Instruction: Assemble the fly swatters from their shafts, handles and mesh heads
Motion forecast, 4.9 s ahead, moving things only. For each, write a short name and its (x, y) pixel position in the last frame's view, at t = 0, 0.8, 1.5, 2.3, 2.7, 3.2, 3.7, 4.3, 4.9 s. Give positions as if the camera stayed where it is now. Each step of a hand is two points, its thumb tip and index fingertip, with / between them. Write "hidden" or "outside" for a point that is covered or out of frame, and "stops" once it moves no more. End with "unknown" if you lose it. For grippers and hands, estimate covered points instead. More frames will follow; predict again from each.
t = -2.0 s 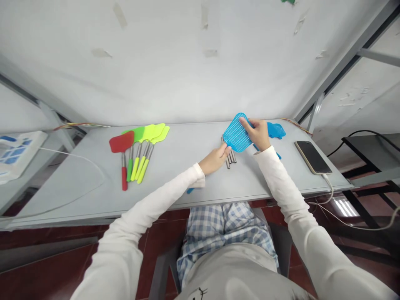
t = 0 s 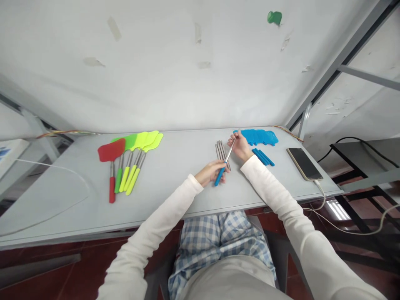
blue handle grip: (219, 177) (212, 161) (218, 170) (198, 162) (205, 155) (236, 147) (249, 152) (252, 158) (252, 158)
metal shaft: (230, 151) (224, 151) (227, 160) (231, 153) (229, 163) stops
yellow mesh swatter head: (155, 141) (155, 141) (155, 141) (155, 141) (155, 141) (155, 141) (155, 141) (218, 150) (219, 144)
yellow handle grip: (132, 182) (132, 182) (132, 182) (132, 182) (132, 182) (132, 182) (132, 182) (167, 165) (164, 161)
metal shaft: (141, 159) (141, 159) (141, 159) (141, 159) (141, 159) (141, 159) (167, 158) (199, 156) (200, 152)
left hand: (228, 162)/(227, 162) (216, 161)/(216, 159) (226, 161)/(220, 171) (203, 162)/(205, 157) (209, 160)/(201, 153) (182, 155)/(179, 148) (154, 155)/(146, 151) (198, 156)/(201, 152) (200, 153)/(202, 153)
right hand: (237, 127)/(237, 137) (231, 140)/(227, 144) (235, 133)/(236, 148) (226, 142)/(228, 133) (212, 150)/(210, 150) (232, 144)/(231, 136) (245, 151)/(244, 147) (229, 141)/(225, 140) (227, 141)/(228, 141)

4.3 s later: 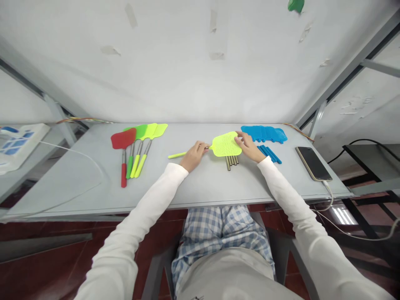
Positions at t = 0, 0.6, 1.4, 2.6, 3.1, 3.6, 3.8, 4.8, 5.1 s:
yellow mesh swatter head: (226, 144) (227, 138) (230, 134) (245, 133) (250, 133) stops
yellow handle grip: (177, 155) (175, 151) (178, 148) (201, 156) (212, 162) (226, 145) (225, 151) (194, 155) (198, 151)
metal shaft: (207, 148) (209, 144) (210, 141) (203, 131) (218, 132) (243, 127) (237, 138) (234, 145) (227, 151)
left hand: (205, 149)/(208, 146) (207, 146)/(209, 147) (208, 144)/(212, 145) (206, 133)/(206, 123) (227, 141)/(215, 118) (226, 151)/(223, 153) (230, 154)/(223, 160) (196, 160)/(196, 153) (199, 155)/(200, 149)
right hand: (237, 137)/(233, 136) (235, 136)/(236, 136) (230, 135)/(231, 131) (246, 129)/(244, 125) (217, 119)/(215, 129) (258, 110)/(244, 127) (247, 109)/(241, 129) (232, 146)/(233, 143) (223, 146)/(224, 144)

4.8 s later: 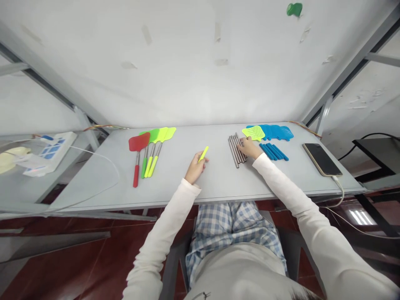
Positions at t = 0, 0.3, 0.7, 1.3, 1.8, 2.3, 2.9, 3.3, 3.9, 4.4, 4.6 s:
yellow handle grip: (204, 154) (208, 150) (241, 137) (263, 150) stops
metal shaft: (241, 144) (234, 150) (234, 148) (234, 149) (227, 148) (229, 151) (229, 151) (229, 151) hidden hidden hidden
yellow mesh swatter head: (168, 134) (168, 134) (168, 134) (168, 134) (168, 134) (168, 134) (222, 133) (230, 132) (232, 142) (232, 143) (230, 140)
yellow handle grip: (152, 167) (152, 167) (152, 167) (152, 167) (152, 167) (152, 167) (177, 159) (188, 156) (186, 142) (184, 144) (183, 145)
metal shaft: (159, 149) (159, 149) (159, 149) (159, 149) (159, 149) (179, 147) (203, 144) (214, 140) (197, 142) stops
metal shaft: (233, 153) (233, 153) (213, 154) (198, 158) (213, 153) (218, 154) stops
left hand: (205, 160)/(205, 153) (208, 155)/(208, 149) (214, 154)/(214, 146) (168, 157)/(163, 151) (214, 153)/(213, 150) (172, 150)/(167, 144) (199, 151)/(202, 145) (214, 144)/(214, 141) (213, 144)/(216, 144) stops
right hand: (238, 145)/(239, 142) (229, 146)/(230, 143) (238, 139)/(237, 137) (232, 149)/(236, 141) (224, 152)/(224, 143) (228, 148)/(227, 144) (231, 136)/(231, 135) (237, 136)/(235, 137) (239, 139)/(239, 146) (236, 141)/(235, 132) (238, 141)/(235, 148)

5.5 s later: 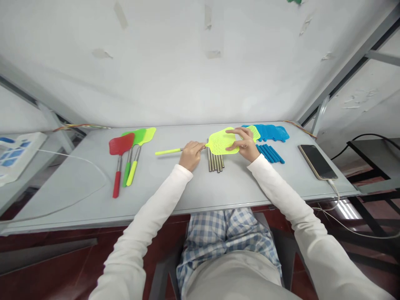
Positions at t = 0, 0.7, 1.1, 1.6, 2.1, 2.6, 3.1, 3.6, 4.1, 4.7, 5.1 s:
yellow mesh swatter head: (223, 142) (226, 143) (228, 141) (234, 136) (233, 127) (231, 128) (229, 122) (246, 125) (243, 135) stops
yellow handle grip: (168, 152) (168, 150) (172, 151) (177, 159) (199, 213) (190, 219) (201, 216) (190, 211) (209, 184) (213, 157) (205, 151)
metal shaft: (183, 150) (185, 148) (206, 146) (212, 146) (215, 180) (211, 181) (214, 180) (197, 170) (209, 149) (228, 123) (226, 135)
left hand: (202, 147)/(207, 147) (203, 148)/(209, 148) (206, 147)/(211, 148) (214, 147)/(215, 150) (228, 147)/(224, 159) (228, 152)/(226, 158) (235, 141)/(225, 154) (205, 132)/(197, 144) (210, 126)/(210, 129) (217, 130)/(220, 134) (210, 153)/(212, 148)
right hand: (231, 143)/(227, 150) (231, 139)/(229, 136) (234, 136)/(234, 133) (239, 129)/(239, 127) (243, 97)/(234, 108) (237, 100)/(233, 115) (240, 96)/(232, 108) (239, 107)/(245, 116) (232, 127)/(237, 125) (217, 133)/(218, 141) (244, 117)/(239, 122)

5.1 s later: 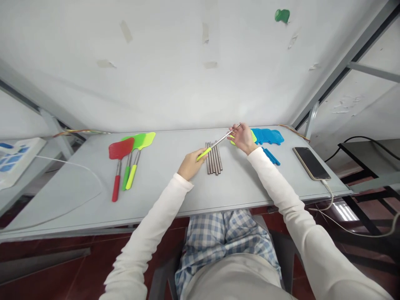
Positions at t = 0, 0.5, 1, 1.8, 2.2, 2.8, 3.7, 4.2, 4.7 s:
yellow handle grip: (204, 153) (212, 149) (216, 157) (209, 150) (238, 153) (244, 150) (250, 154) (255, 157) (255, 157)
metal shaft: (224, 137) (224, 141) (228, 144) (230, 155) stops
yellow mesh swatter head: (148, 139) (148, 139) (148, 139) (148, 139) (148, 139) (152, 140) (225, 135) (235, 133) (236, 140)
yellow handle grip: (131, 177) (131, 177) (131, 177) (131, 177) (131, 177) (147, 175) (177, 172) (172, 172) (169, 178)
metal shaft: (137, 157) (137, 157) (137, 157) (137, 157) (137, 157) (163, 154) (209, 149) (210, 150) (217, 153)
left hand: (208, 156)/(210, 151) (211, 155)/(214, 149) (217, 158)/(222, 160) (210, 157)/(204, 148) (181, 157)/(177, 150) (149, 158)/(143, 155) (211, 150)/(212, 148) (202, 154)/(205, 158) (217, 154)/(215, 157)
right hand: (240, 121)/(236, 126) (236, 129)/(231, 135) (247, 113)/(245, 129) (211, 145)/(212, 148) (233, 148)/(234, 144) (244, 149)/(244, 146) (232, 136)/(231, 138) (242, 135)/(241, 136) (237, 139)/(237, 136)

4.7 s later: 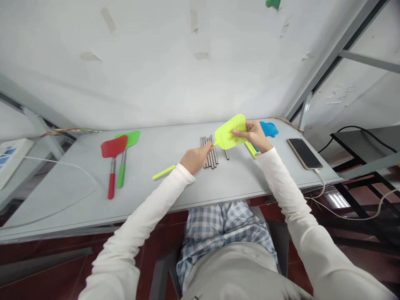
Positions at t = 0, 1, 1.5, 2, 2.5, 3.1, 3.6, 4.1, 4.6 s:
yellow mesh swatter head: (230, 133) (251, 112) (244, 129) stops
yellow handle grip: (164, 172) hidden hidden hidden (201, 152) (218, 151) (196, 148) (196, 143) (207, 149)
metal shaft: (211, 147) (187, 132) (198, 128) (212, 132) (222, 139) (229, 142) (226, 138) (225, 147) (220, 157)
left hand: (212, 149)/(211, 151) (188, 138)/(189, 144) (197, 137)/(202, 128) (214, 137)/(208, 128) (211, 152)/(209, 154) (228, 153)/(222, 156) (200, 146)/(205, 139) (200, 144)/(197, 139) (212, 150)/(206, 145)
right hand: (231, 132)/(231, 129) (254, 108)/(254, 100) (242, 127)/(237, 123) (216, 117)/(214, 127) (238, 120)/(238, 129) (235, 124)/(237, 138) (221, 129)/(223, 126) (222, 140)/(221, 136) (209, 137)/(207, 142)

